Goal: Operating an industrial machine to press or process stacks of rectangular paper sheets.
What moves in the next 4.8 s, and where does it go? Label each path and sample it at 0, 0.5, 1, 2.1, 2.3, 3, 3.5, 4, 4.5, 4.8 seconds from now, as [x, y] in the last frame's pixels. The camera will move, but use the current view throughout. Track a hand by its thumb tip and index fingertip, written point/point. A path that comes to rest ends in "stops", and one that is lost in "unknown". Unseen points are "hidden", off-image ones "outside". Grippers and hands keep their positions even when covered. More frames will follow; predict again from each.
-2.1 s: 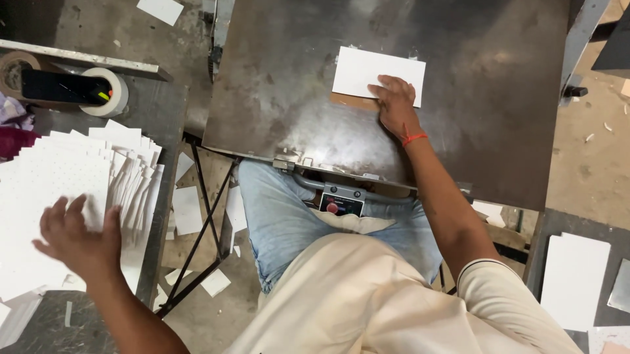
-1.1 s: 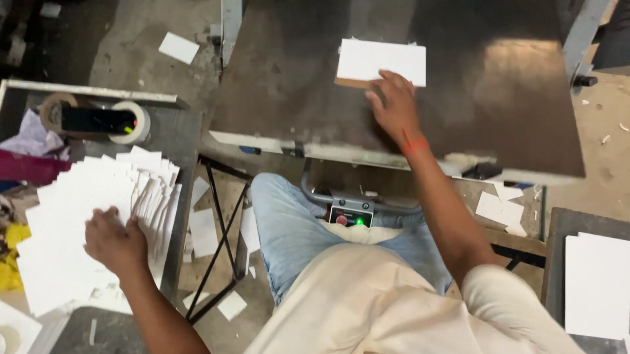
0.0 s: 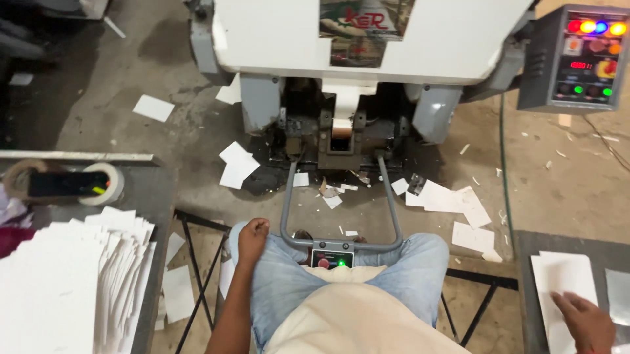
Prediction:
white paper sheet: hidden hidden [347, 121] [87, 271] [86, 261] [76, 272] stops
white paper sheet: [568, 298] [567, 294] [572, 299] [346, 130] [343, 128] [341, 126] [346, 123] hidden hidden hidden
white paper sheet: hidden hidden hidden [552, 274] [552, 274] [552, 274] [552, 274] [552, 274] [584, 293] [567, 278]
left hand: [268, 224]/[267, 222] [284, 212]/[286, 212] [307, 109]/[310, 113] [84, 324]/[37, 335] [91, 303]/[54, 303] [112, 284]/[84, 283] [131, 277]/[93, 283] [113, 292]/[72, 319] [270, 211]/[265, 204] [293, 225]/[294, 223]
right hand: [554, 295]/[568, 302] [541, 308]/[552, 306] [548, 306]/[567, 307] [353, 152]/[342, 143] [347, 150]/[340, 144] [342, 146]/[346, 134] [338, 148]/[343, 139] [541, 248]/[568, 258] [546, 285]/[570, 298] [551, 295]/[556, 301]

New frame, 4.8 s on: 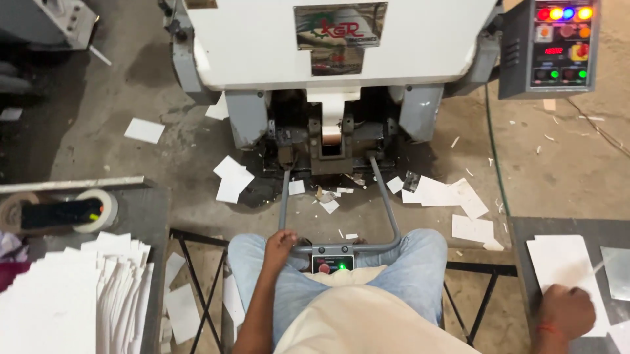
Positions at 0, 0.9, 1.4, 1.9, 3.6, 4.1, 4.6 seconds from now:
white paper sheet: hidden [345, 125] [321, 141] [74, 292] [90, 283] stops
white paper sheet: [573, 277] [578, 289] [513, 206] [338, 137] [326, 83] stops
white paper sheet: hidden hidden [556, 272] [556, 272] [556, 272] [556, 272] [575, 271]
left hand: [295, 234]/[296, 232] [304, 115]/[307, 118] [289, 158]/[291, 156] [81, 330]/[33, 345] unknown
right hand: [561, 295]/[567, 301] [561, 300]/[572, 307] [522, 205]/[513, 203] [351, 157]/[339, 149] [505, 181]/[508, 176] [536, 265]/[563, 279] [561, 285]/[569, 287]

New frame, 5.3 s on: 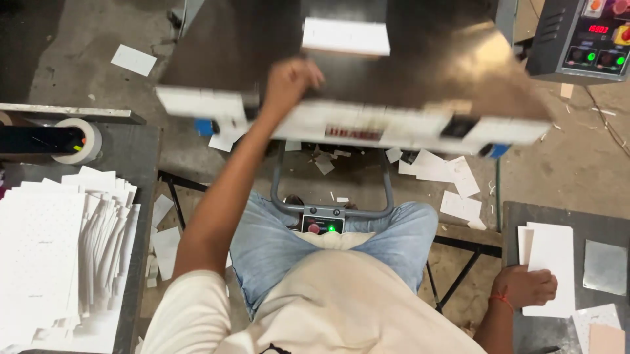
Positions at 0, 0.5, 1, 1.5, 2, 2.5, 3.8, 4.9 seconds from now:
white paper sheet: [345, 36] [344, 95] [91, 184] [59, 229] [56, 232] [34, 237] stops
white paper sheet: [550, 268] [562, 213] [357, 108] [340, 89] [336, 93] [335, 89] hidden [337, 85]
left hand: [310, 70]/[317, 83] [311, 87]/[309, 92] [57, 240]/[46, 237] [88, 251]/[60, 249] [94, 249]/[64, 247] [85, 238]/[53, 250] [124, 212]/[89, 217] [299, 66]/[299, 75]
right hand: [524, 268]/[541, 274] [553, 225]/[543, 225] [362, 131]/[349, 119] [338, 111]/[331, 104] [334, 113]/[335, 103] [462, 134]/[465, 130] [523, 260]/[529, 268] [525, 258]/[537, 258]

